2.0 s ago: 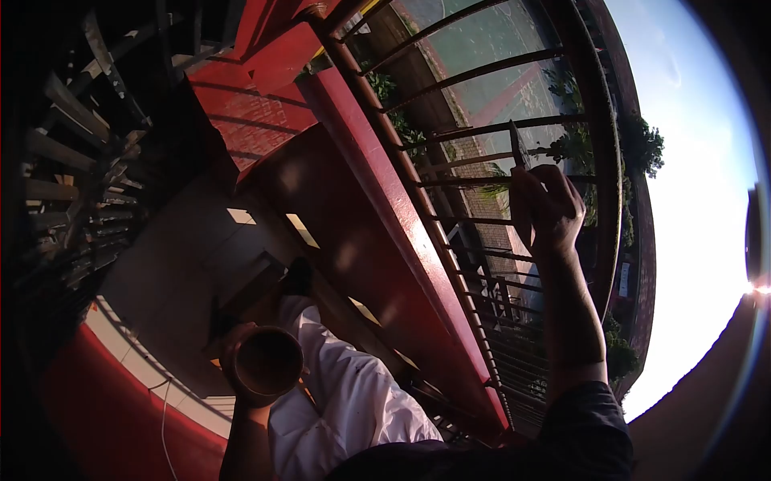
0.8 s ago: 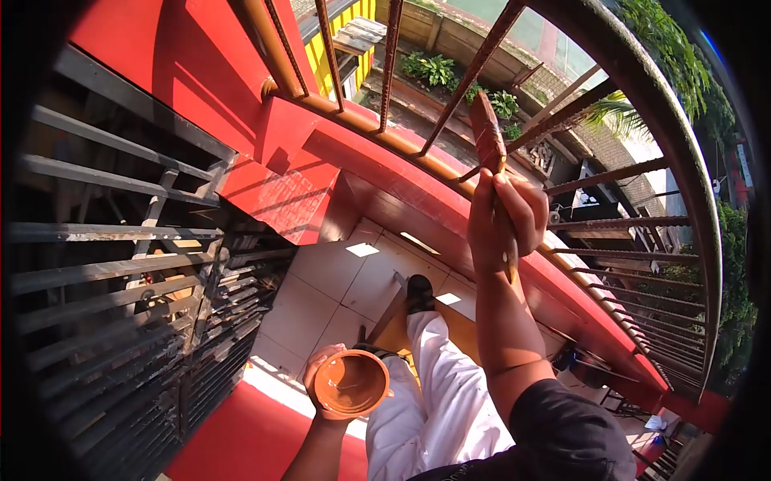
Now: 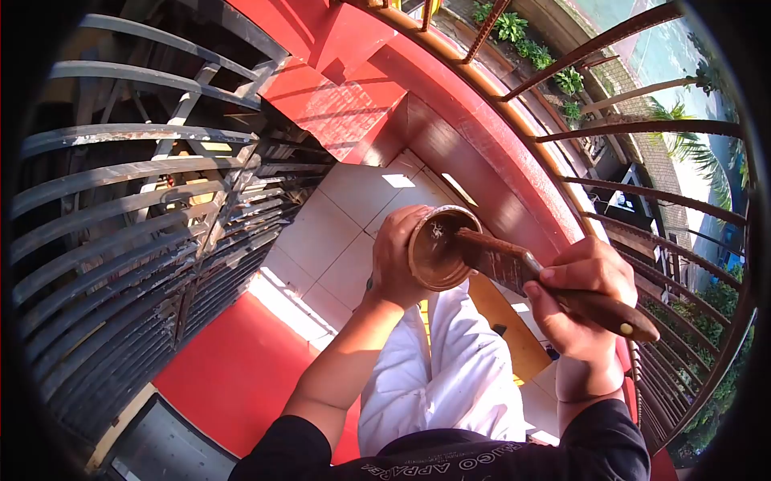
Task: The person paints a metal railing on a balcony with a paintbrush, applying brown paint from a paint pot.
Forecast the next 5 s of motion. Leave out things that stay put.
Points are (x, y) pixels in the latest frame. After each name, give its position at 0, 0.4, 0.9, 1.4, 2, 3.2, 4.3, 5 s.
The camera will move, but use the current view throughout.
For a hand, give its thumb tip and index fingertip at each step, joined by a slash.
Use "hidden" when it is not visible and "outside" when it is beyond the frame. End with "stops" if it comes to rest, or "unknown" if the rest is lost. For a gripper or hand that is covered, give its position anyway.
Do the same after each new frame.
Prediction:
wooden-handled paintbrush: (548, 283) (501, 268) (530, 251) (630, 202) (653, 152) (546, 130) (517, 147) (519, 137)
small round pot of brown paint: (442, 248) (441, 250) (433, 252) (414, 249) (400, 264) (386, 279) (382, 281) (384, 285)
left hand: (467, 262)/(428, 215) (456, 254)/(427, 219) (442, 252)/(416, 219) (445, 266)/(386, 217) (429, 285)/(379, 237) (416, 295)/(365, 253) (407, 298)/(361, 255) (407, 302)/(364, 262)
right hand: (532, 290)/(550, 277) (480, 266)/(488, 258) (523, 252)/(534, 247) (625, 194)/(644, 203) (630, 134)/(657, 158) (539, 127)/(546, 130) (511, 139)/(516, 141) (514, 131)/(518, 131)

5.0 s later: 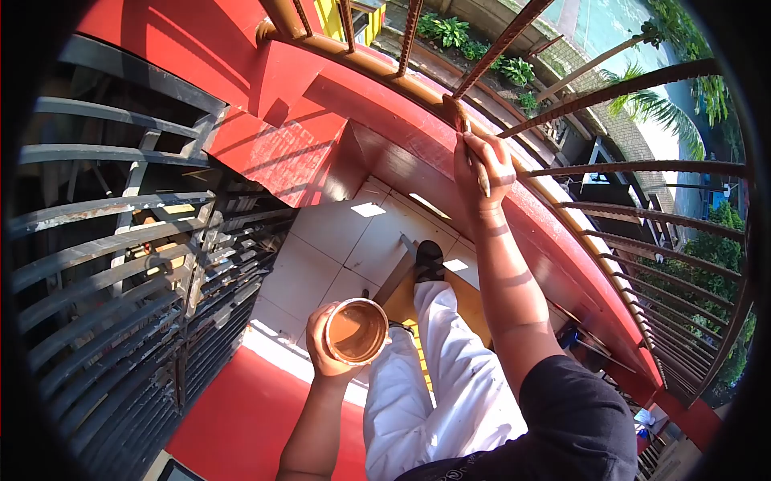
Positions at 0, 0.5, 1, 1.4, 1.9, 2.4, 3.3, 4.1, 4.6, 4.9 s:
wooden-handled paintbrush: (469, 142) (466, 151) (467, 150) (483, 141) (427, 133) (462, 153) (473, 150) (570, 96) (514, 86) (518, 76)
small round pot of brown paint: (357, 332) (354, 334) (352, 334) (352, 332) (351, 335) (344, 335) (344, 333) (340, 344) (351, 352) (339, 359)
left hand: (386, 343)/(329, 312) (381, 345)/(328, 312) (379, 345)/(325, 314) (380, 343)/(327, 311) (381, 343)/(329, 315) (374, 343)/(319, 314) (374, 343)/(318, 313) (373, 354)/(316, 325) (382, 358)/(329, 333) (374, 368)/(314, 340)
right hand: (462, 137)/(466, 135) (460, 148)/(463, 150) (464, 163)/(460, 148) (478, 144)/(476, 138) (426, 152)/(420, 138) (456, 174)/(452, 155) (465, 148)/(473, 147) (558, 97)/(570, 96) (501, 80)/(505, 73) (535, 115)/(522, 89)

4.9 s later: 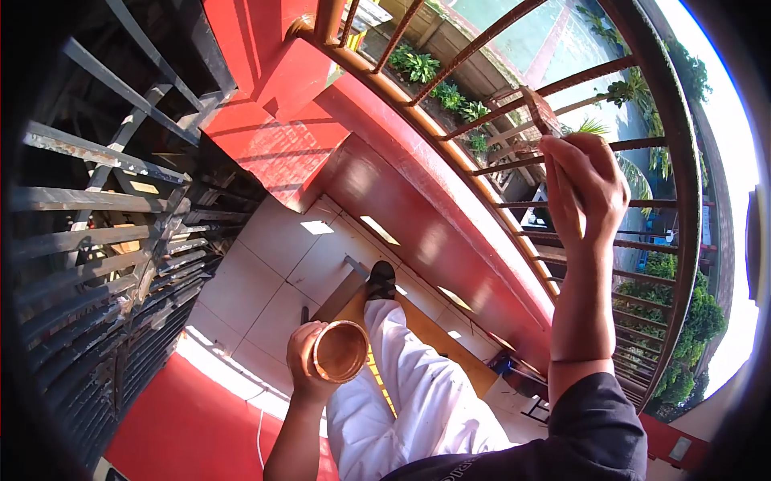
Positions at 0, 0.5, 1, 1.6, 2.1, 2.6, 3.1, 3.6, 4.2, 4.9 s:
wooden-handled paintbrush: (548, 138) (489, 145) (467, 172) (571, 117) (541, 144) (511, 127) (440, 176) (424, 178) (430, 178) (557, 157)
small round pot of brown paint: (339, 352) (314, 363) (307, 360) (315, 356) (310, 358) (310, 359) (307, 364) (309, 365) (315, 367) (340, 373)
left hand: (367, 363)/(319, 330) (345, 368)/(290, 344) (335, 364)/(283, 341) (347, 363)/(292, 336) (341, 365)/(286, 335) (330, 361)/(287, 341) (327, 363)/(282, 345) (339, 369)/(285, 345) (340, 373)/(292, 348) (362, 375)/(321, 353)
right hand: (550, 162)/(551, 147) (482, 177)/(491, 171) (463, 198)/(468, 192) (574, 147)/(566, 127) (550, 173)/(539, 152) (502, 157)/(503, 148) (438, 176)/(437, 175) (421, 179)/(423, 181) (427, 180)/(432, 183) (551, 164)/(556, 159)

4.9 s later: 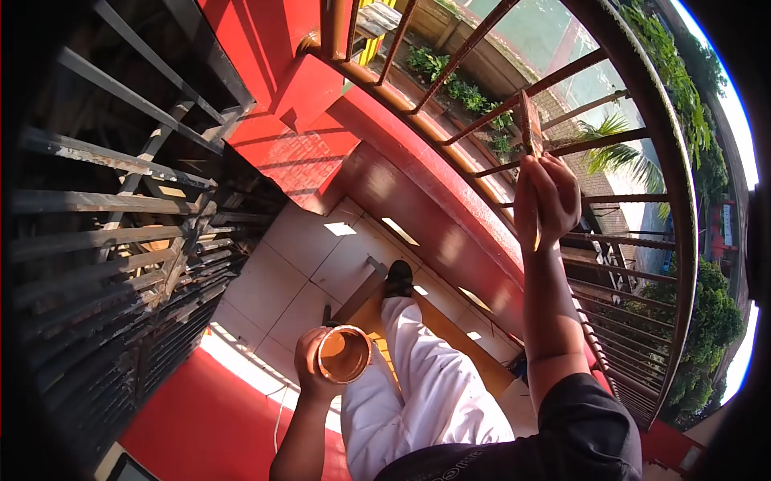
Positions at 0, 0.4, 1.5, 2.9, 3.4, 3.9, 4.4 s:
wooden-handled paintbrush: (532, 156) (512, 184) (517, 183) (629, 454) (640, 475) (702, 382) (732, 180)
small round pot of brown paint: (342, 355) (354, 353) (374, 345) outside outside outside (562, 460)
left hand: (363, 359)/(325, 335) (378, 366)/(338, 332) (386, 359)/(364, 322) outside outside outside (565, 445)/(571, 462)
right hand: (529, 163)/(530, 158) (503, 180)/(513, 183) (510, 182)/(522, 185) (640, 457)/(644, 436) (659, 471)/(658, 454) (731, 356)/(721, 346) unknown

